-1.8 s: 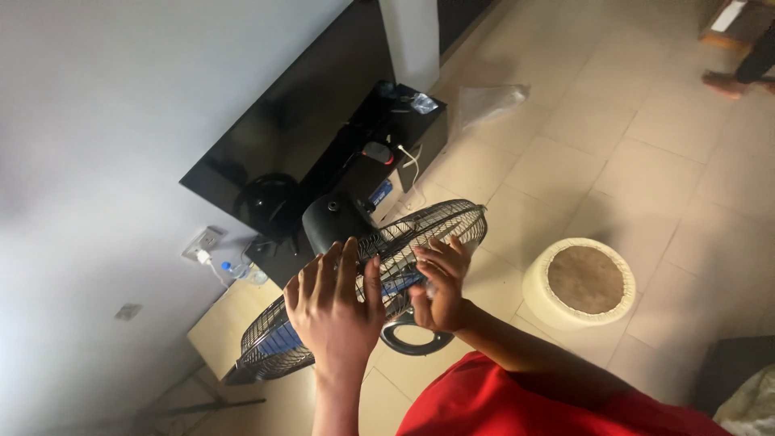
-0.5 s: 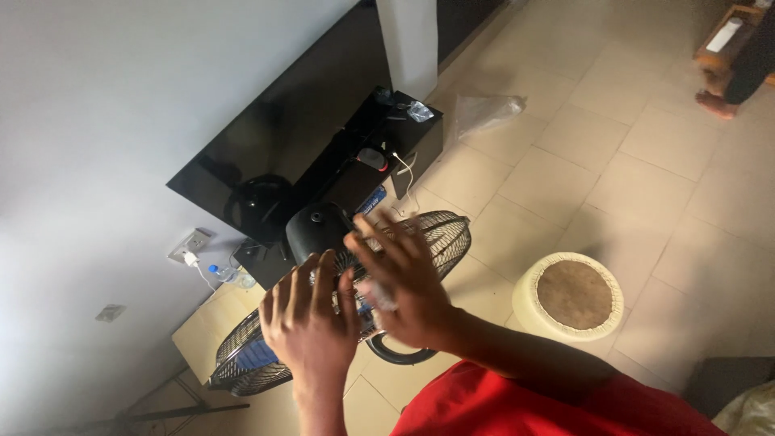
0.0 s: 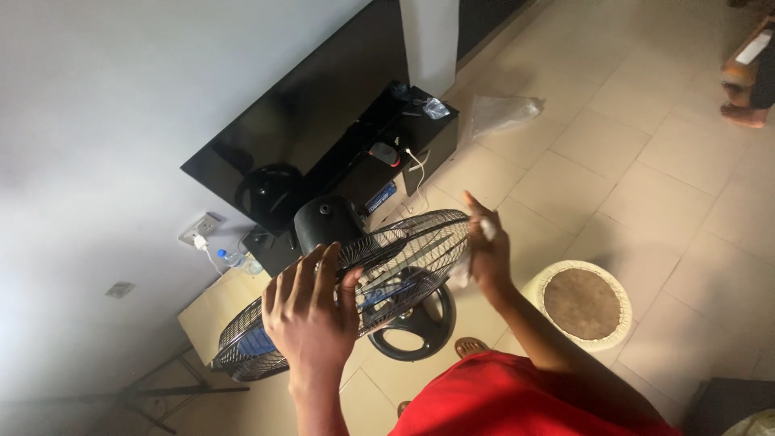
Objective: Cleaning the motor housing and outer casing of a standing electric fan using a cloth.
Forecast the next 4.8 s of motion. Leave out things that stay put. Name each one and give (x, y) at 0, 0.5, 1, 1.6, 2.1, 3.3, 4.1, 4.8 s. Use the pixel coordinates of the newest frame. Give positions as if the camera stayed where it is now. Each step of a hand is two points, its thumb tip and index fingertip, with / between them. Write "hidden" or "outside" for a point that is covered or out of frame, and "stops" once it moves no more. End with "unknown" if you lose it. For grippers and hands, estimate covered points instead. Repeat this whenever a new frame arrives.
black standing fan with blue blades: (361, 281) (346, 274) (336, 278) (340, 278) (333, 281) (347, 271) (351, 271) (348, 276)
small white cloth: (470, 257) (459, 248) (384, 246) (391, 257) (389, 255) (432, 248) (458, 240) (417, 278)
left hand: (353, 263)/(331, 246) (360, 276)/(355, 250) (354, 260)/(339, 253) (347, 268)/(338, 261) (380, 271)/(356, 245) (414, 276)/(389, 273) (410, 267)/(383, 271) (400, 338)/(393, 313)
right hand: (473, 217)/(469, 201) (464, 218)/(455, 185) (365, 254)/(388, 220) (401, 261)/(383, 239) (414, 257)/(379, 243) (436, 262)/(434, 249) (457, 250)/(452, 227) (418, 274)/(415, 266)

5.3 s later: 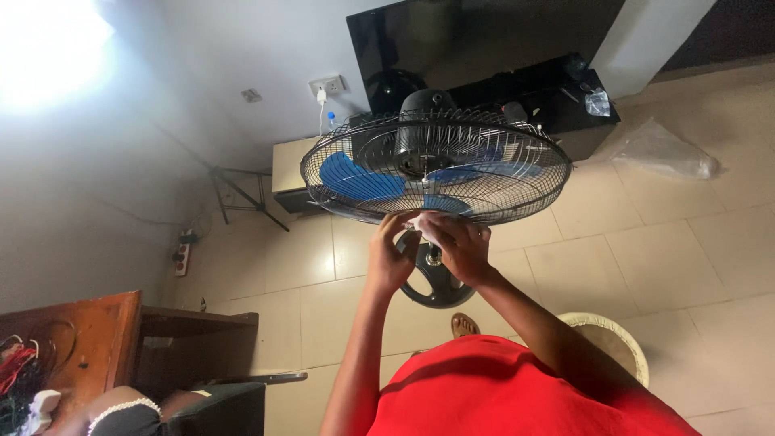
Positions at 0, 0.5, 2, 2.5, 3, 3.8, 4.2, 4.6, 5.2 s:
black standing fan with blue blades: (430, 163) (430, 174) (437, 176) (436, 175) (429, 182) (427, 181) (423, 180) stops
small white cloth: (426, 225) (443, 185) (404, 234) (394, 249) (345, 244) (380, 205) (376, 218) (301, 157) (340, 201)
left hand: (417, 233)/(419, 210) (421, 232)/(416, 231) (402, 237)/(389, 230) (393, 247)/(390, 241) (328, 227)/(327, 218) (392, 209)/(358, 189) (390, 217)/(356, 209) (297, 162)/(287, 142) (355, 205)/(335, 197)
right hand: (440, 230)/(424, 220) (449, 195)/(435, 181) (418, 252)/(410, 243) (420, 270)/(403, 244) (335, 187)/(322, 152) (336, 166)/(324, 136) (327, 160)/(325, 133) (323, 161)/(324, 132) (325, 156)/(326, 125)

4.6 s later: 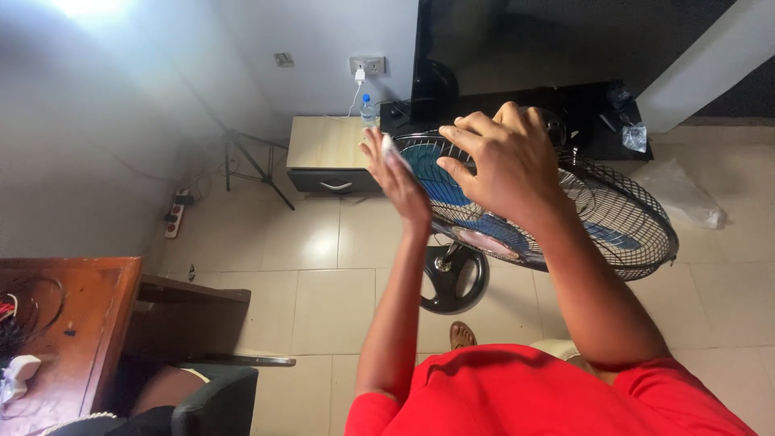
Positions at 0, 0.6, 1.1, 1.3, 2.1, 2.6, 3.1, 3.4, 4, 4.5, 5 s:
small white cloth: (391, 149) (413, 202) (383, 189) (436, 235) (452, 240) (466, 268) (482, 280) (515, 305) (687, 274) (709, 175) (635, 185)
left hand: (390, 155)/(375, 128) (433, 210)/(406, 196) (388, 196)/(376, 182) (440, 239)/(436, 229) (458, 245)/(440, 228) (457, 261)/(461, 256) (469, 275)/(464, 261) (530, 260)/(516, 255) (563, 185)/(580, 179) (556, 184)/(575, 170) (559, 185)/(582, 175)
right hand: (440, 163)/(448, 130) (442, 158)/(449, 123) (435, 162)/(443, 129) (435, 163)/(442, 131) (452, 158)/(453, 140) (495, 306)/(484, 295) (488, 281)/(470, 264) (537, 297)/(535, 289) (664, 266)/(669, 258) (586, 199)/(591, 184) (592, 198)/(586, 176)

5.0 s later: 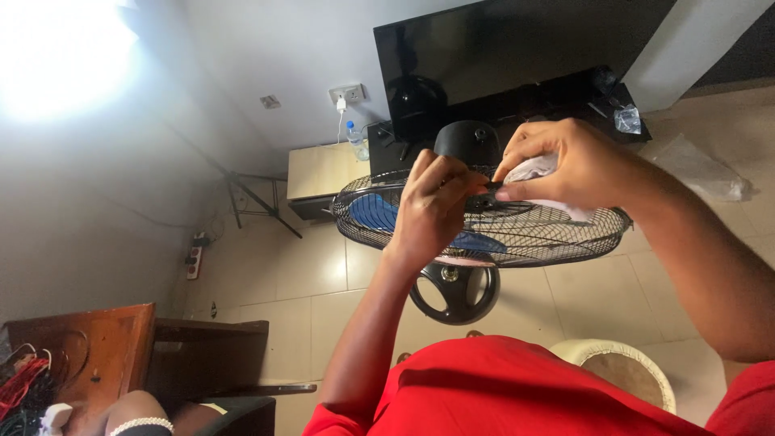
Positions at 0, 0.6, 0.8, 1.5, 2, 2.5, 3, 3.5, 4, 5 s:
black standing fan with blue blades: (475, 212) (474, 210) (472, 210) (477, 212) (465, 211) (454, 215) (455, 213) (455, 215) (457, 217) (440, 214)
small white cloth: (540, 179) (535, 177) (531, 176) (558, 168) (348, 198) (376, 196) (373, 201) (373, 209) (369, 201) (360, 186)
left hand: (470, 189)/(482, 178) (424, 188)/(437, 191) (311, 200)/(311, 195) (339, 207)/(337, 199) (342, 208)/(338, 199) (348, 215)/(347, 208) (353, 218)/(353, 210) (351, 224)/(353, 213) (353, 219)/(356, 210) (342, 217)/(333, 200)
right hand: (501, 197)/(498, 176) (497, 205)/(502, 187) (495, 202)/(499, 187) (536, 190)/(536, 176) (345, 203)/(351, 191) (357, 211)/(364, 199) (359, 202)/(367, 203) (366, 210)/(369, 202) (366, 212)/(368, 208) (352, 196)/(350, 188)

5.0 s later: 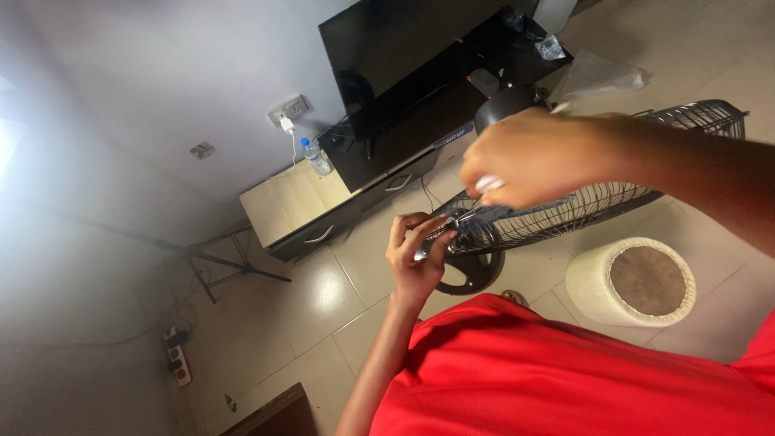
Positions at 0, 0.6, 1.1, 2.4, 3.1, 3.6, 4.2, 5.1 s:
black standing fan with blue blades: (563, 182) (565, 170) (570, 172) (563, 172) (561, 179) (595, 178) (639, 168) (575, 179)
small white cloth: (492, 185) (523, 302) (521, 298) (524, 290) (510, 284) (613, 263) (631, 208) (704, 197)
left hand: (452, 231)/(441, 216) (459, 225)/(451, 208) (454, 220)/(449, 206) (445, 221)/(438, 211) (422, 206)/(428, 198) (494, 201)/(486, 176) (693, 170)/(664, 153) (694, 172)/(701, 162)
right hand: (491, 200)/(473, 193) (507, 282)/(499, 257) (528, 270)/(526, 248) (513, 272)/(533, 224) (493, 280)/(496, 243) (647, 254)/(646, 244) (654, 190)/(640, 179) (690, 175)/(690, 166)

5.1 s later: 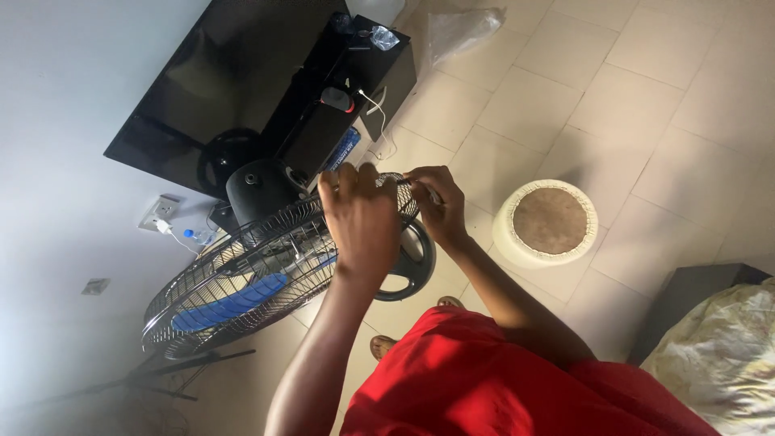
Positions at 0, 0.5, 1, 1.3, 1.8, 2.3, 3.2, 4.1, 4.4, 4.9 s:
black standing fan with blue blades: (281, 254) (283, 259) (284, 262) (284, 263) (287, 261) (284, 252) (298, 258) (346, 237) (362, 222) (368, 218)
small white cloth: (434, 200) (437, 214) (449, 181) (444, 187) (444, 189) (435, 233) (440, 238) hidden hidden hidden
left hand: (383, 201)/(386, 189) (379, 190)/(383, 184) (389, 199)/(388, 189) (382, 188)/(386, 194) (384, 192)/(387, 183) (398, 188)/(385, 182) (426, 268)/(408, 280) (309, 299)/(320, 290) (310, 295)/(323, 287) (307, 301)/(320, 301)
right hand: (414, 185)/(409, 178) (413, 183)/(409, 176) (408, 185)/(405, 184) (414, 191)/(412, 185) (418, 181)/(413, 176) (415, 213)/(414, 217) (412, 213)/(407, 209) (409, 215)/(397, 213) (393, 230)/(377, 223) (354, 258)/(342, 262)

